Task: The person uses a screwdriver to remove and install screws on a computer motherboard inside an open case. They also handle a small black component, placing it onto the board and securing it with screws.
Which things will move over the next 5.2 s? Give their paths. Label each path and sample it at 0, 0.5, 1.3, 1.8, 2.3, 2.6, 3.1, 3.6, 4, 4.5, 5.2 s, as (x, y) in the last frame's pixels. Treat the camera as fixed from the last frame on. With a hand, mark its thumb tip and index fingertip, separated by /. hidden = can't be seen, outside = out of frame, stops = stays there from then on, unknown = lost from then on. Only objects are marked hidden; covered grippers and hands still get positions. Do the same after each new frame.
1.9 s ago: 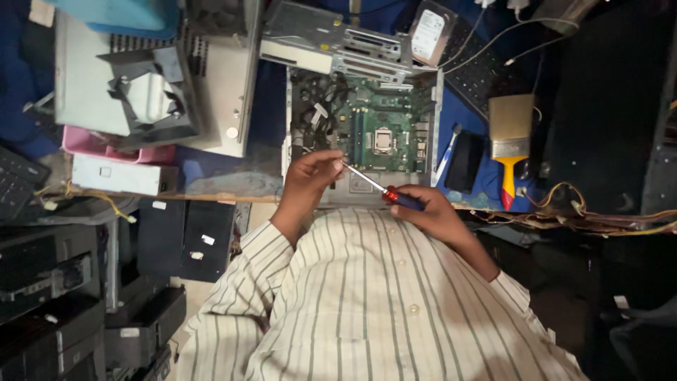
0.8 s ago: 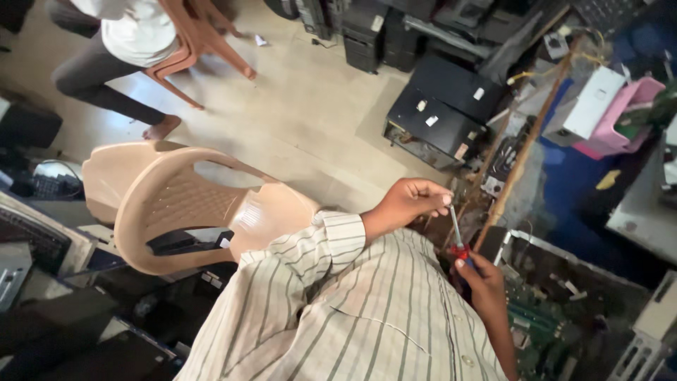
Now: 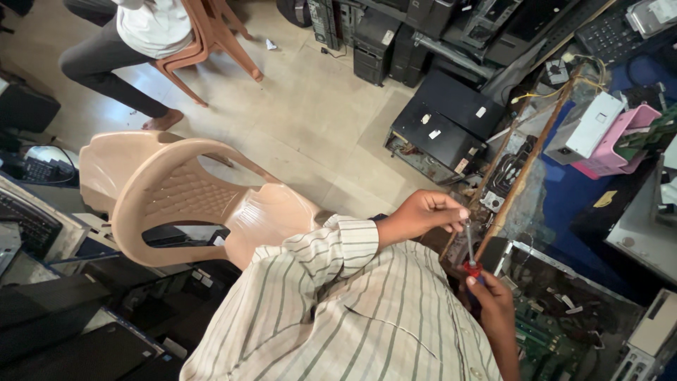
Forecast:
red and blue screwdriver: (473, 269) (477, 273) (486, 270) (486, 271) (489, 273) (487, 274) (481, 270) (476, 258) (492, 256) (496, 254) (501, 262)
small metal screw: (468, 220) (472, 224) (502, 216) (513, 218) (515, 221) (514, 222) (504, 221) (479, 208) (479, 208) (480, 199) (494, 213)
left hand: (462, 214)/(466, 216) (466, 218)/(474, 214) (495, 216)/(501, 216) (508, 214)/(514, 215) (508, 218)/(518, 218) (506, 220)/(516, 219) (499, 216)/(508, 215) (476, 205)/(481, 203) (476, 204)/(478, 202) (476, 198)/(481, 196) (490, 209)/(494, 207)
right hand: (470, 279)/(463, 271) (474, 283)/(467, 276) (478, 280)/(472, 268) (479, 279)/(477, 267) (482, 282)/(479, 269) (481, 282)/(478, 269) (473, 278)/(471, 266) (471, 267)/(469, 257) (482, 262)/(492, 251) (488, 271)/(515, 261) (504, 272)/(510, 262)

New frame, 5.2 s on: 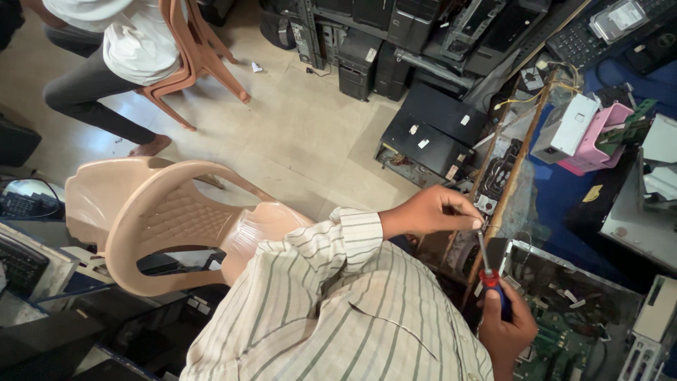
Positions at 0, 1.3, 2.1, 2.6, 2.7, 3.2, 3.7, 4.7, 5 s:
red and blue screwdriver: (489, 278) (489, 285) (489, 288) (506, 315) (513, 321) outside outside outside outside
small metal screw: (479, 230) (493, 240) (500, 244) (529, 265) (541, 271) (584, 354) outside hidden hidden
left hand: (475, 226)/(480, 223) (487, 241)/(500, 238) (486, 251)/(501, 243) (503, 250)/(515, 248) (512, 248)/(524, 248) (543, 286)/(552, 286) (534, 298)/(548, 303) stops
right hand: (493, 289)/(498, 278) (499, 295)/(484, 282) (501, 298)/(483, 284) (518, 334)/(505, 315) (524, 339)/(513, 318) outside outside outside outside

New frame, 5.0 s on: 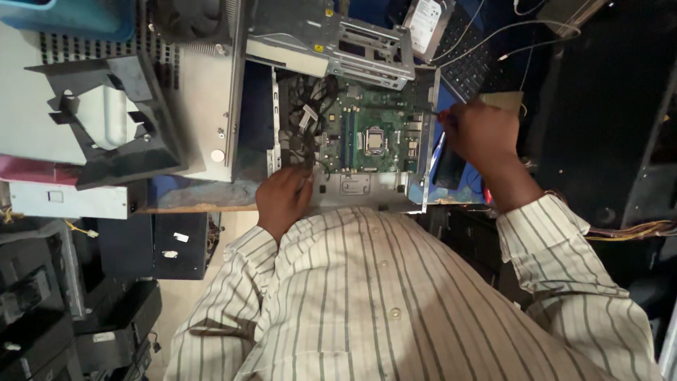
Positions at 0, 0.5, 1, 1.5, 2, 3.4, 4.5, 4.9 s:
red and blue screwdriver: (444, 115) (442, 113) (451, 143) (442, 180) (432, 189) (423, 134) (437, 191) (447, 191)
small metal screw: hidden hidden hidden (413, 144) (404, 149) hidden (407, 159) (400, 164)
left hand: (309, 180)/(308, 172) (309, 181)/(309, 174) (310, 183)/(311, 172) (312, 186)/(310, 182) (313, 191)/(315, 184) (316, 196)/(316, 186) (315, 181)/(314, 174) (313, 177)/(312, 168)
right hand: (441, 124)/(452, 120) (449, 120)/(444, 120) (447, 154)/(458, 138) (441, 191)/(452, 180) (432, 202)/(443, 192) (428, 148)/(433, 131) (446, 200)/(449, 194) (452, 201)/(463, 192)

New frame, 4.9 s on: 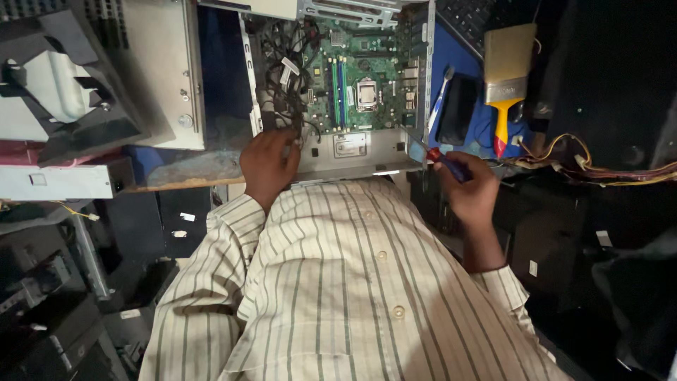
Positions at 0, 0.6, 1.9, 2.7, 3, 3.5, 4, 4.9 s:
red and blue screwdriver: (434, 156) (412, 159) (384, 139) (329, 70) (324, 70) (327, 72) (328, 69) (325, 42)
small metal screw: (386, 129) (373, 135) (347, 117) hidden hidden hidden hidden hidden
right hand: (439, 166)/(450, 156) (418, 169)/(426, 158) (390, 148)/(398, 136) (337, 80)/(334, 73) (330, 76)/(330, 67) (333, 78)/(330, 71) (335, 77)/(331, 69) (309, 54)/(330, 34)

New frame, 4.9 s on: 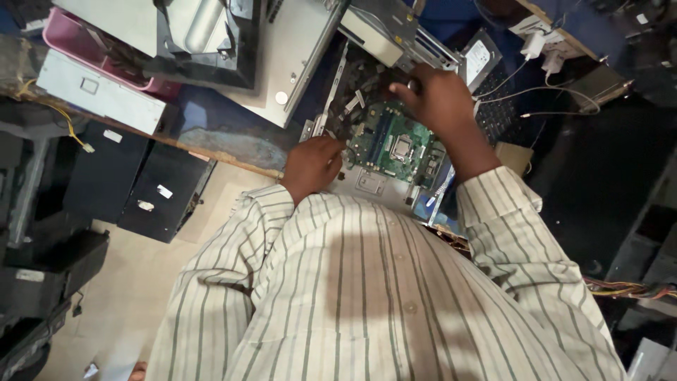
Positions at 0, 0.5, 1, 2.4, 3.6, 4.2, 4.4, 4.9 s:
red and blue screwdriver: (408, 86) (385, 88) (393, 70) (392, 61) (394, 59) (387, 61) (384, 65) (386, 60)
left hand: (340, 156)/(343, 147) (393, 100)/(391, 66) (396, 89)/(390, 65) (393, 73)/(390, 45) (397, 81)/(399, 37) (395, 85)/(395, 43) (392, 89)/(394, 34) (394, 81)/(393, 42)
right hand: (392, 90)/(413, 81) (383, 60)/(411, 81) (396, 86)/(406, 74) (383, 75)/(393, 48) (383, 73)/(405, 69) (379, 76)/(397, 72) (381, 69)/(402, 76) (380, 71)/(396, 74)

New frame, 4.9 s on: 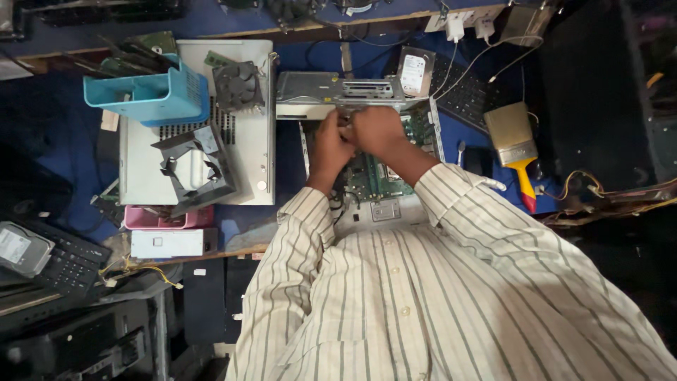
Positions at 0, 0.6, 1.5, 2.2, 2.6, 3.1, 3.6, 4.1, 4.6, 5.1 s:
red and blue screwdriver: (345, 123) (342, 127) (347, 162) (375, 217) (386, 225) (389, 222) (400, 211) (390, 223) (383, 235) (384, 236)
left hand: (359, 135)/(343, 109) (356, 140)/(344, 110) (340, 171)/(332, 155) (179, 189)/(168, 182) (185, 182)/(175, 172) (179, 174)/(164, 165) (165, 168)/(169, 160) (326, 204)/(330, 200) (330, 207)/(334, 203) (331, 208)/(335, 204)
right hand: (343, 133)/(358, 128) (345, 139)/(350, 131) (350, 169)/(362, 167) (396, 225)/(392, 229) (406, 235)/(401, 237) (408, 232)/(403, 232) (424, 225)/(415, 225) (409, 240)/(402, 230) (405, 250)/(398, 237) (413, 241)/(400, 240)

